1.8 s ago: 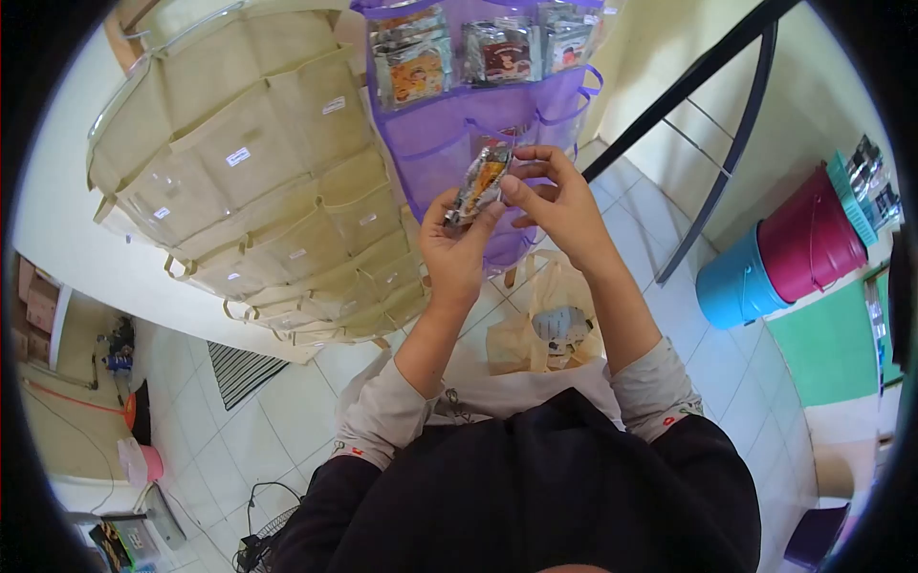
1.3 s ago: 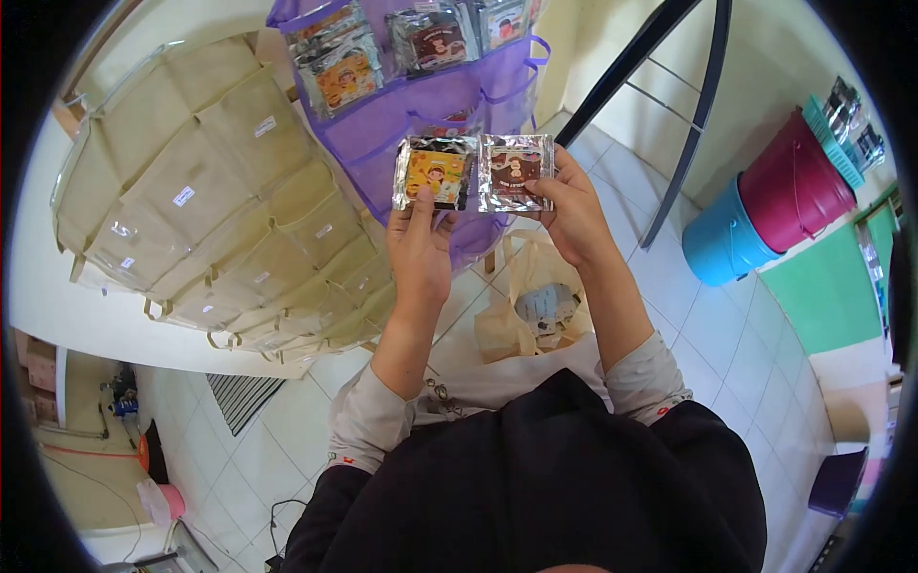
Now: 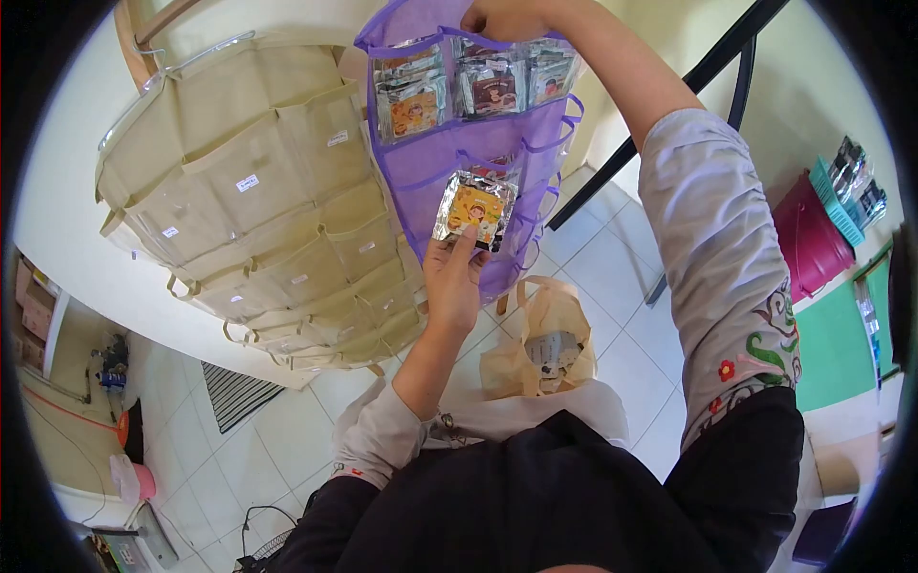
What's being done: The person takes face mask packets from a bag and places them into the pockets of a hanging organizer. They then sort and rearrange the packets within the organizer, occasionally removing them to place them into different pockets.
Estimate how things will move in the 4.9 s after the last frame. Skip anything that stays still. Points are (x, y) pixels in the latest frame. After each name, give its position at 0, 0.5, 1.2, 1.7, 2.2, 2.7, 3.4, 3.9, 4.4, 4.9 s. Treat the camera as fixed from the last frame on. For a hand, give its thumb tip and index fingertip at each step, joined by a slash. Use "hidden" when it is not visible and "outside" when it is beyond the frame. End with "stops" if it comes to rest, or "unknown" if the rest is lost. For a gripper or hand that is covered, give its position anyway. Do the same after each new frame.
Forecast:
yellow foil mask sachet: (475, 211) (478, 203) (403, 19) (398, 41) hidden hidden hidden hidden hidden hidden
cream tote bag: (544, 348) (544, 348) (544, 348) (544, 348) (544, 348) (549, 354) (546, 372) (560, 370) (570, 361) (570, 359)
right hand: (489, 39)/(473, 41) (511, 161)/(497, 133) (420, 3)/outside (406, 29)/(400, 25) unknown

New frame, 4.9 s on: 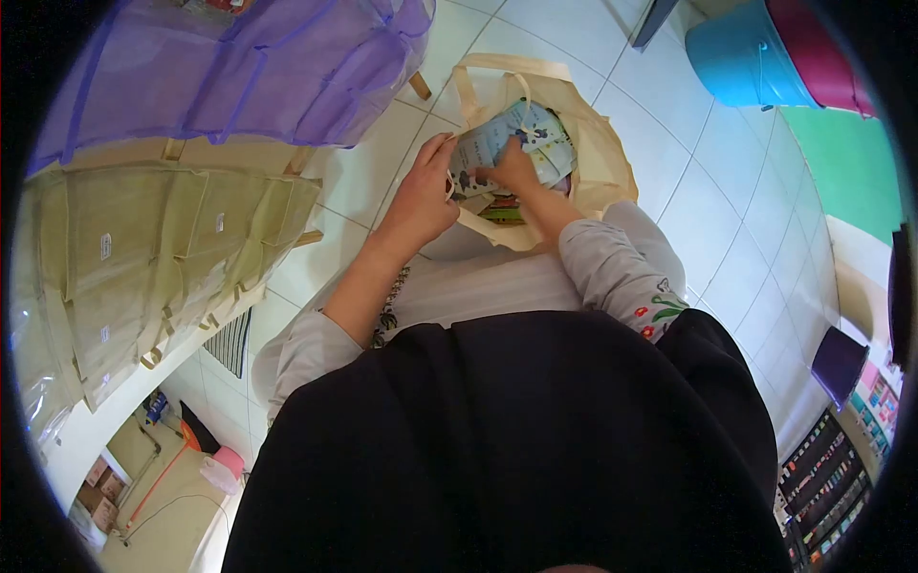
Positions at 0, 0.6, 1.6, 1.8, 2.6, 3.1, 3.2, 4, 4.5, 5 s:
cream tote bag: (534, 160) (530, 154) (469, 191) stops
blue blueberry sheet mask packet: (502, 143) (505, 136) (131, 351) (129, 372) hidden hidden hidden (76, 343) (87, 329) (87, 329)
blue blueberry sheet mask packet: hidden hidden hidden hidden (318, 136) (281, 194) (270, 201) (295, 197) (262, 164) hidden
blue blueberry sheet mask packet: hidden hidden hidden hidden hidden hidden hidden hidden (192, 215) (284, 164)
left hand: (444, 199)/(453, 139) (435, 190)/(441, 131) (215, 270)/(300, 162) (235, 308)/(277, 176) (325, 230)/(346, 163) (314, 255)/(333, 195) (304, 269)/(322, 208) (317, 248)/(330, 184) (249, 264)/(266, 176) (324, 240)/(327, 165)
right hand: (475, 172)/(508, 140) (523, 136)/(540, 121) (254, 115)/(233, 55) (199, 123)/outside unknown

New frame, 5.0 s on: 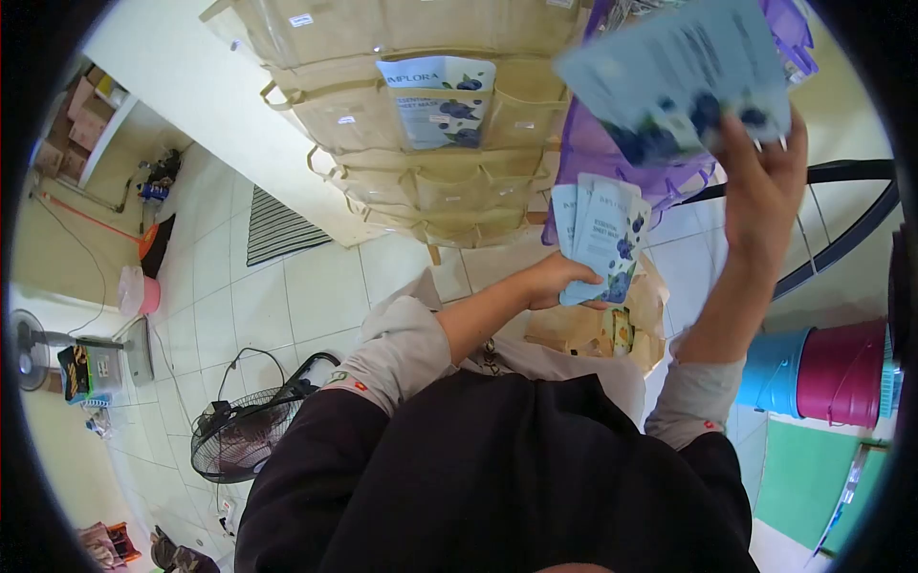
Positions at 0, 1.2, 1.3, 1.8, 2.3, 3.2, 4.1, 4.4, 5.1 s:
blue blueberry sheet mask packet: (677, 79) (426, 55) (426, 66) (435, 67) (435, 67) hidden hidden hidden hidden
blue blueberry sheet mask packet: (612, 239) (605, 250) (605, 253) (623, 225) (669, 239) (517, 221) (450, 200) (454, 194) (444, 215)
blue blueberry sheet mask packet: hidden hidden hidden hidden (595, 218) (328, 215) (359, 166) (362, 161) (364, 159)
blue blueberry sheet mask packet: hidden hidden hidden hidden (558, 216) (263, 229) (300, 167) (300, 161) (303, 159)
left hand: (598, 281)/(615, 257) (606, 286)/(619, 263) (607, 286)/(621, 264) (609, 271)/(623, 244) (593, 254)/(607, 243) (316, 251)/(315, 211) (346, 189)/(346, 158) (350, 183)/(352, 154) (356, 184)/(358, 156)
right hand: (722, 117)/(751, 93) (471, 43)/(462, 37) (476, 57)/(463, 51) (633, 132)/(653, 98) (647, 239)/(651, 219) (528, 215)/(534, 189) (466, 211)/(474, 200) (475, 209)/(484, 200) (478, 219)/(480, 211)

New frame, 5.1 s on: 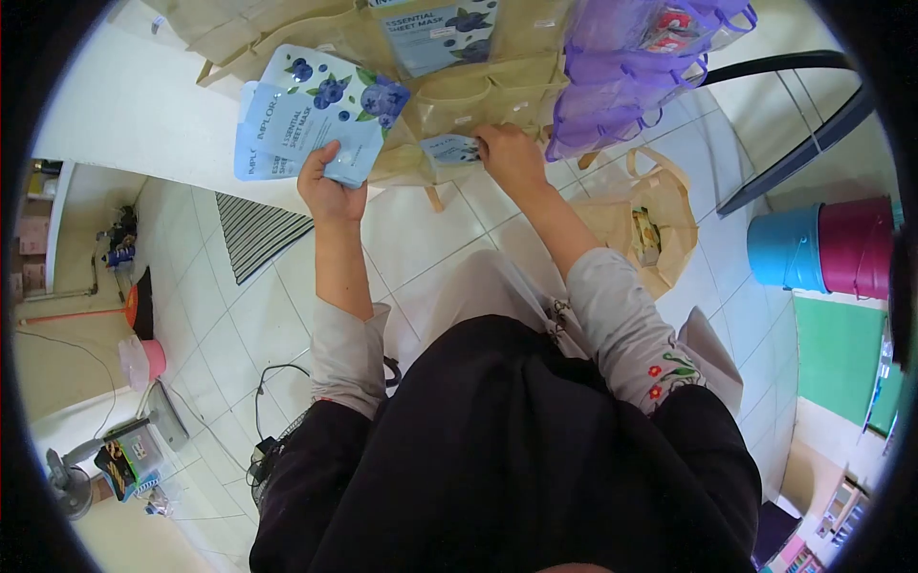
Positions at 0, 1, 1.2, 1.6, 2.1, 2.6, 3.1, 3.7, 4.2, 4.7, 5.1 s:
blue blueberry sheet mask packet: (331, 115) (544, 168) (526, 111) (452, 151) (447, 157) (433, 168) (441, 159) hidden hidden hidden hidden
blue blueberry sheet mask packet: (257, 140) (453, 197) (480, 208) (477, 194) (476, 196) (469, 200) (462, 191) (456, 125) (459, 155) (455, 151) (449, 151)
left hand: (331, 147)/(322, 115) (455, 228)/(456, 209) (450, 222)/(464, 210) (449, 213)/(460, 198) (445, 217)/(458, 196) (444, 217)/(458, 196) (447, 213)/(444, 191) (447, 189)/(441, 164) (455, 191)/(447, 169) stops
right hand: (481, 148)/(480, 138) (571, 159)/(565, 134) (556, 115)/(555, 97) (486, 141)/(472, 133) (472, 148)/(466, 143) (456, 158)/(454, 155) (492, 181)/(475, 168) (495, 113)/(488, 98) (486, 145)/(472, 137) (485, 141)/(465, 132) (471, 138)/(468, 133)

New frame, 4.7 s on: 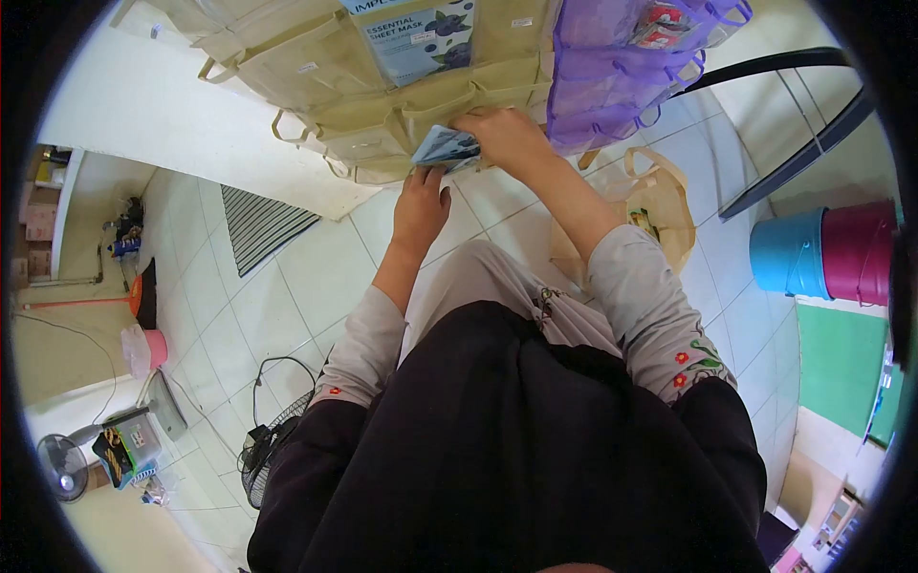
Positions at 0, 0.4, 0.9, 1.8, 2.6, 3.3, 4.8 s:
cream tote bag: (640, 221) (640, 221) (640, 221) (640, 221) (653, 237) (652, 230) (655, 263)
blue blueberry sheet mask packet: (446, 146) (440, 146) (431, 155) (422, 158) hidden hidden hidden
left hand: (447, 190)/(441, 168) (446, 192)/(443, 168) (442, 196)/(439, 168) (442, 181)/(434, 158) (604, 263)/(610, 250) (581, 252)/(578, 255) (556, 209)/(598, 213)
right hand: (476, 136)/(457, 127) (462, 133)/(459, 129) (452, 145)/(448, 137) (447, 160)/(445, 154) (634, 246)/(659, 243) (604, 237)/(628, 239) (604, 169)/(612, 123)

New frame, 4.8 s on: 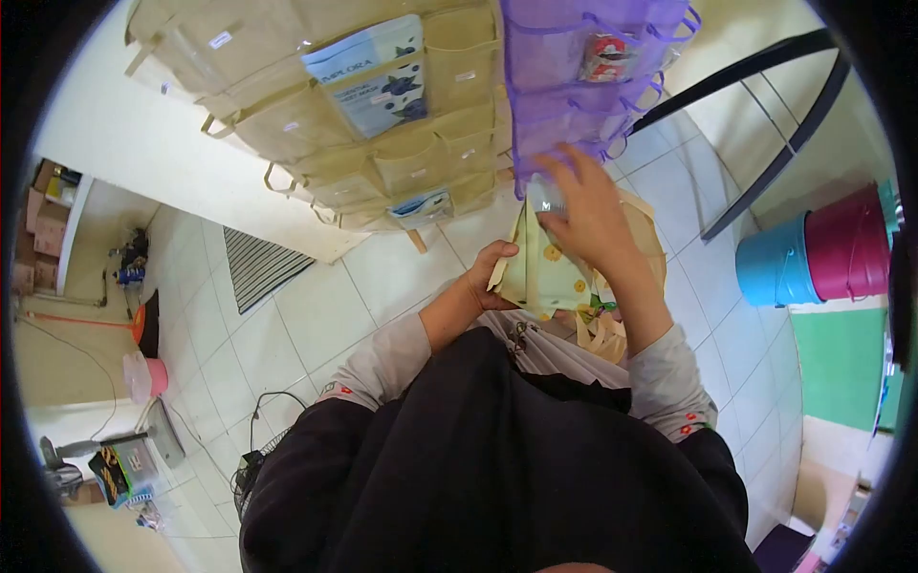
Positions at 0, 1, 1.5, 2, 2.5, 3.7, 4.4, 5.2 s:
yellow floral sheet mask packet: (559, 251) (436, 111) (463, 135) (453, 147) stops
yellow floral sheet mask packet: hidden (462, 244) (459, 244) (481, 230) (498, 101) (447, 129) (459, 121) (459, 121)
yellow floral sheet mask packet: hidden hidden hidden (441, 231) (466, 259) (466, 257) (489, 235) (521, 207)
yellow floral sheet mask packet: hidden hidden hidden hidden hidden hidden (443, 233) (212, 71)
left hand: (513, 244)/(556, 245) (435, 256)/(491, 230) (427, 253)/(487, 227) (401, 227)/(488, 213) (423, 248)/(494, 242) (423, 248)/(494, 241) (439, 248)/(468, 236) (206, 83)/(206, 74)
right hand: (554, 203)/(555, 161) (488, 115)/(500, 94) (495, 112)/(503, 92) (496, 221)/(508, 185) (529, 99)/(537, 76) (477, 135)/(458, 117) (503, 230)/(511, 196) (560, 186)/(560, 174)

